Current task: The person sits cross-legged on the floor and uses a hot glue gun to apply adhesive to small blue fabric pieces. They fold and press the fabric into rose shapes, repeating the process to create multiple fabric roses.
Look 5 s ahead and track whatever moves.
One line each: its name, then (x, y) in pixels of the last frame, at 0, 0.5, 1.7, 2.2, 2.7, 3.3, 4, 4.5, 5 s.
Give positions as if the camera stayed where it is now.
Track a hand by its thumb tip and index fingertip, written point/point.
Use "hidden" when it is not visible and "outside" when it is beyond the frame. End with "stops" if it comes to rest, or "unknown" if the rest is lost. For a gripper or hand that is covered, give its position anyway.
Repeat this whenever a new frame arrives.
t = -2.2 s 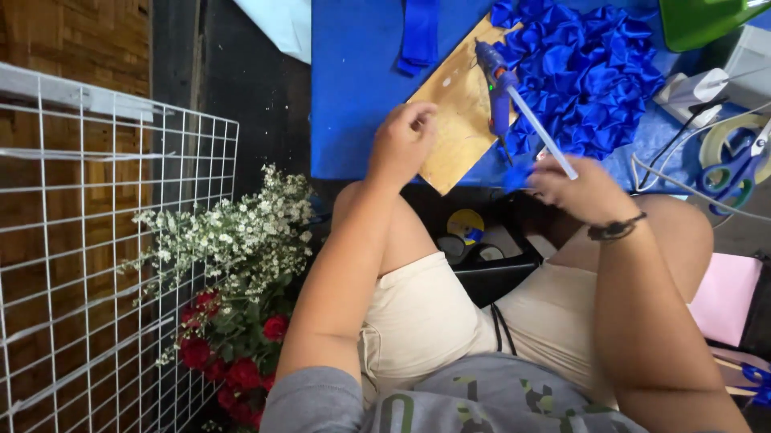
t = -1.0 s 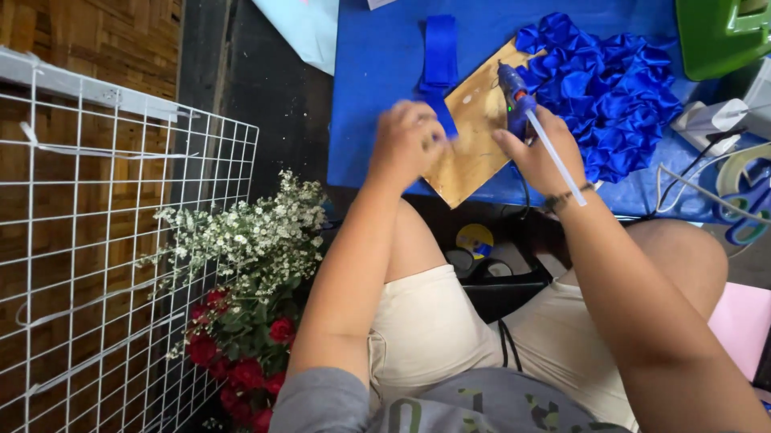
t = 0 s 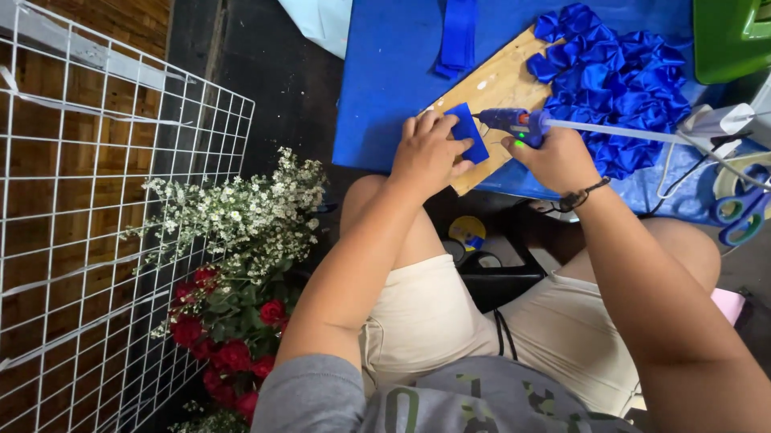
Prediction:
blue hot glue gun: (522, 124) (514, 119) (525, 145) (538, 153) (530, 92) stops
blue satin ribbon piece: (467, 133) (468, 134) (468, 134) (469, 135) (470, 138) (460, 161) (461, 159) (457, 163) (457, 163)
left hand: (468, 163)/(470, 145) (467, 163)/(470, 146) (464, 160)/(470, 144) (464, 157)/(469, 144) (451, 128)/(451, 113) (466, 132)/(477, 123) (452, 148)/(459, 146) (449, 147)/(464, 152) (449, 147)/(463, 152)
right hand: (504, 147)/(529, 143) (500, 140)/(524, 145) (512, 166)/(527, 160) (525, 174)/(537, 164) (511, 108)/(521, 124) (526, 157)/(524, 149) (491, 149)/(485, 143) (486, 161)/(479, 156) (485, 163)/(477, 159)

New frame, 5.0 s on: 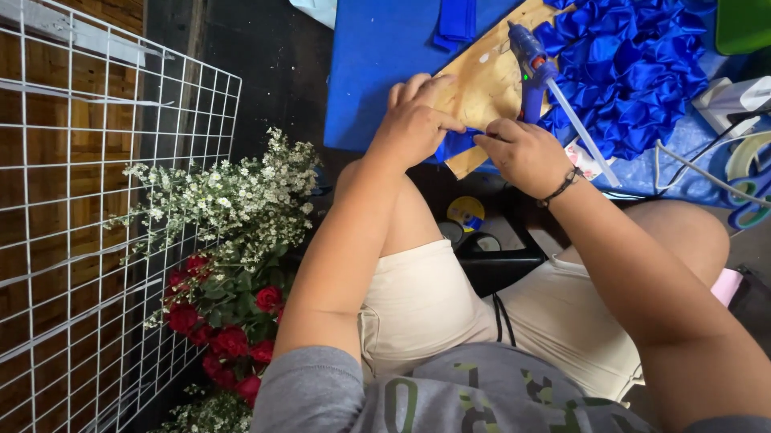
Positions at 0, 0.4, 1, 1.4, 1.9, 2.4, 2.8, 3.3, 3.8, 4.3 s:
blue satin ribbon piece: (457, 144) (463, 144) (466, 143) (469, 141) (480, 138) (489, 120) (493, 111) (490, 108) (494, 101) (489, 97)
left hand: (448, 126)/(463, 132) (450, 131)/(473, 137) (451, 131)/(475, 136) (455, 135)/(475, 137) (473, 129)/(472, 125) (486, 115)/(476, 75) (488, 116)/(478, 69) (487, 115)/(476, 65) (498, 125)/(487, 65) (489, 117)/(477, 69)
right hand: (486, 144)/(478, 139) (488, 147)/(477, 140) (499, 150)/(486, 139) (504, 162)/(485, 137) (482, 215)/(475, 203) (495, 165)/(498, 148) (508, 138)/(515, 135) (508, 130)/(504, 132) (504, 125)/(508, 133) (504, 129)/(504, 120)

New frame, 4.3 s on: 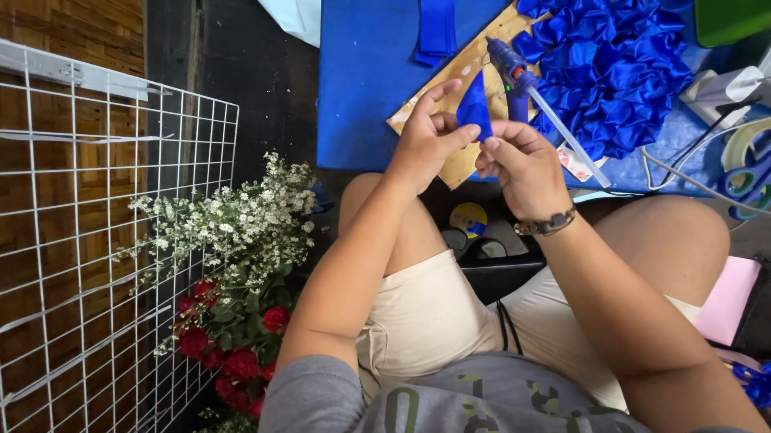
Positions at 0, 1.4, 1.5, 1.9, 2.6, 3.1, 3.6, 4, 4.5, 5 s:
blue satin ribbon piece: (475, 111) (484, 109) (485, 110) (476, 120) (468, 134) (468, 139) (481, 127) (482, 127) (480, 126) (484, 137)
left hand: (476, 130)/(461, 84) (481, 132)/(469, 85) (483, 134)/(470, 86) (481, 140)/(478, 113) (472, 149)/(475, 142) (467, 151)/(472, 137) (478, 146)/(474, 138) (474, 142)/(470, 146) (474, 141)/(471, 145) (475, 149)/(472, 150)
right hand: (492, 141)/(491, 131) (494, 126)/(492, 132) (494, 125)/(493, 132) (497, 119)/(493, 99) (495, 127)/(483, 135) (505, 123)/(497, 119) (496, 123)/(487, 132) (491, 131)/(488, 134) (525, 115)/(494, 127) (510, 135)/(495, 131)

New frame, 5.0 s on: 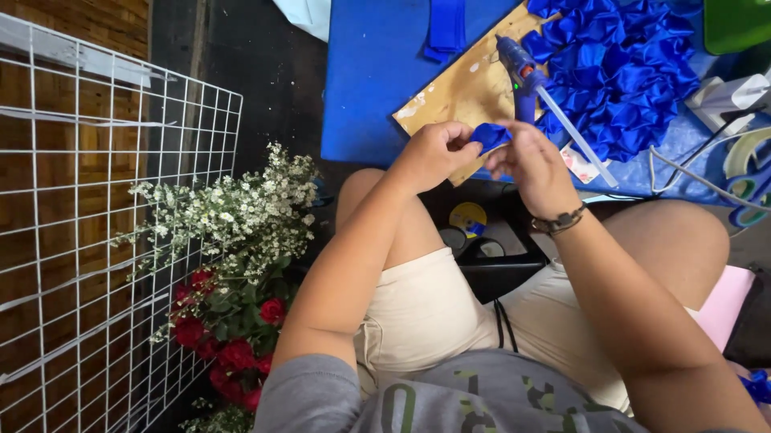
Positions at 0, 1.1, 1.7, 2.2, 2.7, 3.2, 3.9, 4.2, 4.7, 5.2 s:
blue hot glue gun: (524, 73) (524, 73) (524, 73) (549, 80) (526, 105) (522, 104) (524, 118) (531, 127) (528, 125) (525, 123)
blue satin ribbon piece: hidden (457, 17) (484, 119) (476, 119) (473, 117) (471, 118) (473, 119) (470, 104) (470, 104) (469, 119)
left hand: (480, 148)/(477, 149) (432, 63)/(436, 61) (465, 151)/(465, 141) (469, 140)/(468, 112) (471, 138)/(469, 108) (471, 138)/(469, 109) (473, 137)/(470, 107) (525, 131)/(531, 111) (576, 143)/(577, 134) (463, 126)/(466, 94)
right hand: (515, 135)/(501, 131) (580, 138)/(573, 128) (523, 124)/(556, 90) (523, 104)/(538, 85) (509, 127)/(526, 128) (501, 124)/(524, 117) (501, 134)/(524, 126) (504, 137)/(518, 129) (513, 139)/(520, 127) (506, 141)/(509, 122)

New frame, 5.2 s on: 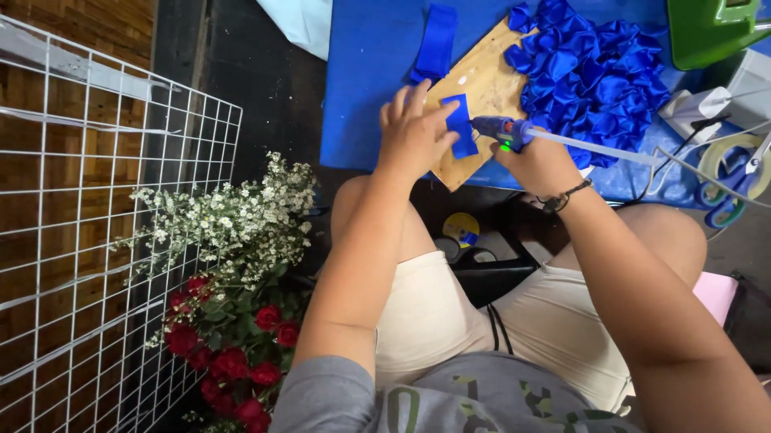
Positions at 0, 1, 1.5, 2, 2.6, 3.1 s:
blue hot glue gun: (511, 131) (509, 125) (512, 139) (549, 124) (581, 85) (739, 32)
left hand: (453, 134)/(456, 105) (453, 147)/(451, 110) (452, 147)/(452, 109) (453, 146)/(450, 101) (528, 136)/(528, 116) (519, 147)/(528, 143)
right hand: (494, 148)/(496, 131) (488, 142)/(510, 135) (491, 159)/(513, 153) (529, 152)/(531, 152) (560, 98)/(545, 101) (701, 33)/(694, 20)

